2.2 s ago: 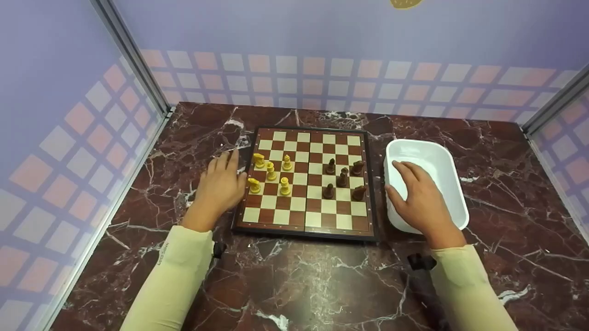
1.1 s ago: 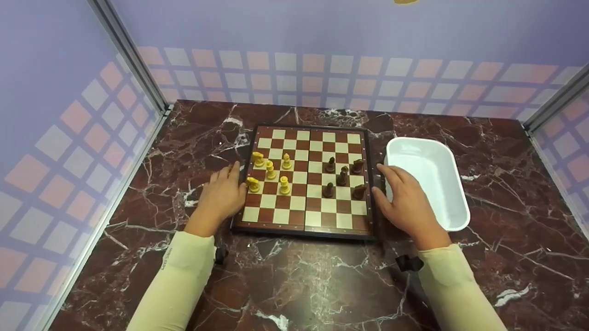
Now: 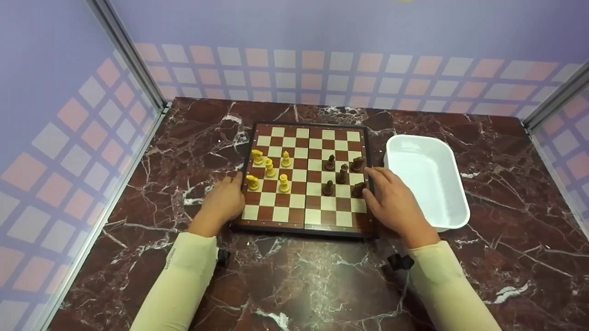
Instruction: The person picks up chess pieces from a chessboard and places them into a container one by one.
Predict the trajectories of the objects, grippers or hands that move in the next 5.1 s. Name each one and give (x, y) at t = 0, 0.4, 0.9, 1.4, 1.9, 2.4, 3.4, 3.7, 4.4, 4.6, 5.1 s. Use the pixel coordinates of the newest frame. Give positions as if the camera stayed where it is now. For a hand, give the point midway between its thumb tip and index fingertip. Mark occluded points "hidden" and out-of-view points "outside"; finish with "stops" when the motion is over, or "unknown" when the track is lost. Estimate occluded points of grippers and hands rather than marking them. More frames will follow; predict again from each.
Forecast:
dark brown chess knight: (357, 190) (357, 190) (357, 190) (357, 190) (356, 191) (357, 191) (380, 182) (389, 182) (409, 183) (412, 185) hidden
right hand: (361, 175) (359, 177) (356, 179) (355, 182) (355, 182) (356, 181) (378, 174) (389, 175) (409, 175) stops

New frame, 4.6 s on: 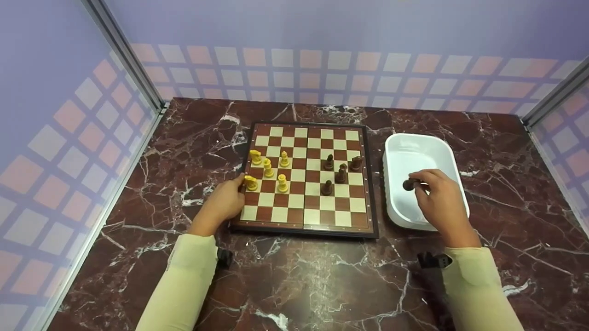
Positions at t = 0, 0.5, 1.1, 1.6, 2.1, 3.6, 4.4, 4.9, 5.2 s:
dark brown chess knight: (410, 184) hidden hidden hidden (429, 200) stops
right hand: (409, 176) (411, 176) (402, 173) (390, 171) (376, 171) (341, 178) (329, 178) (322, 179) (321, 180)

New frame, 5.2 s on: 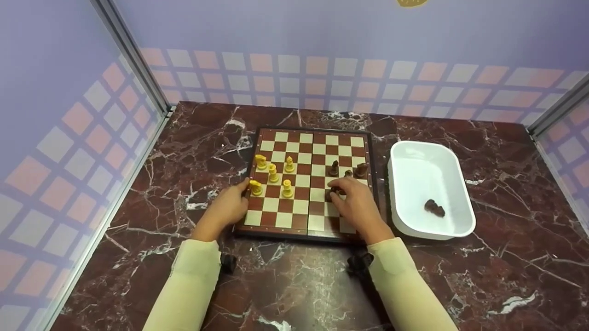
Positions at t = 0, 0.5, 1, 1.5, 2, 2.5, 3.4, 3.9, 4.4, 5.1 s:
dark brown chess pawn: (329, 195) (330, 194) (331, 194) (340, 191) (349, 191) (369, 185) (395, 183) (406, 183) (410, 186) (409, 204)
right hand: (326, 186) (326, 186) (330, 184) (337, 182) (347, 181) (369, 175) (397, 173) (407, 172) stops

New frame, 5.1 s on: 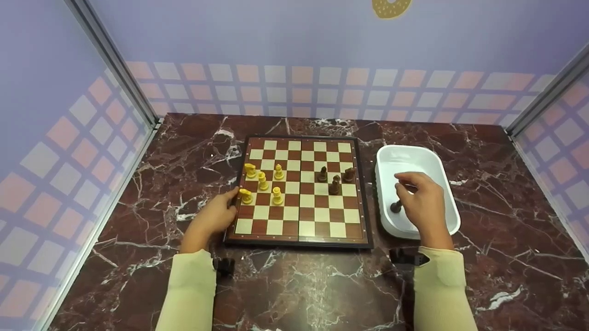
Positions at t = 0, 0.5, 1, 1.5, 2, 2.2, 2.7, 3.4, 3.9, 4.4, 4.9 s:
right hand: (394, 177) (384, 176) (374, 173) (361, 168) (353, 167) (349, 167) (338, 167) (330, 173) stops

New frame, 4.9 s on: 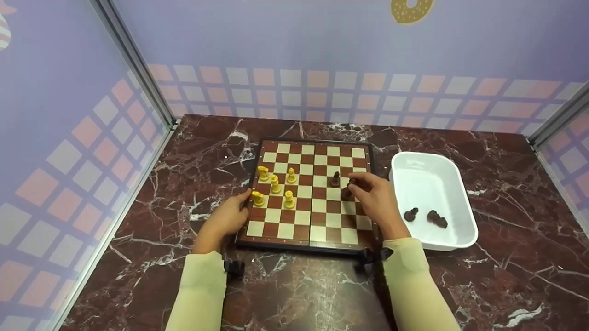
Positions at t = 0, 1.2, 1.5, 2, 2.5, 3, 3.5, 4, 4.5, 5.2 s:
tall dark brown chess piece: (348, 190) (360, 182) (365, 181) (373, 180) (387, 178) (399, 177) (407, 179) (410, 182) (409, 186) (416, 208)
right hand: (346, 177) (360, 171) (366, 169) (376, 167) (389, 165) (402, 163) (411, 165) (412, 167) (411, 171) (411, 172)

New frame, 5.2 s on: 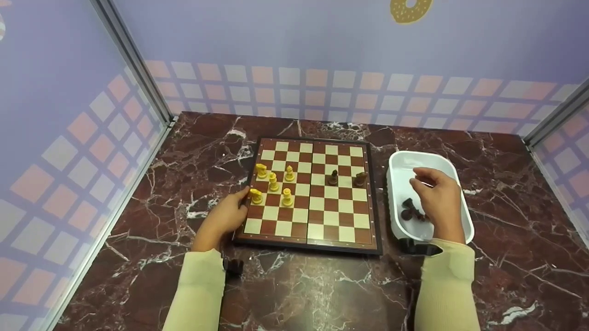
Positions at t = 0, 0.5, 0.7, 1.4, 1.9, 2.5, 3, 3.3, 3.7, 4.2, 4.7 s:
right hand: (409, 171) (407, 169) (402, 169) (389, 167) (377, 168) (369, 168) (362, 167) (359, 167) stops

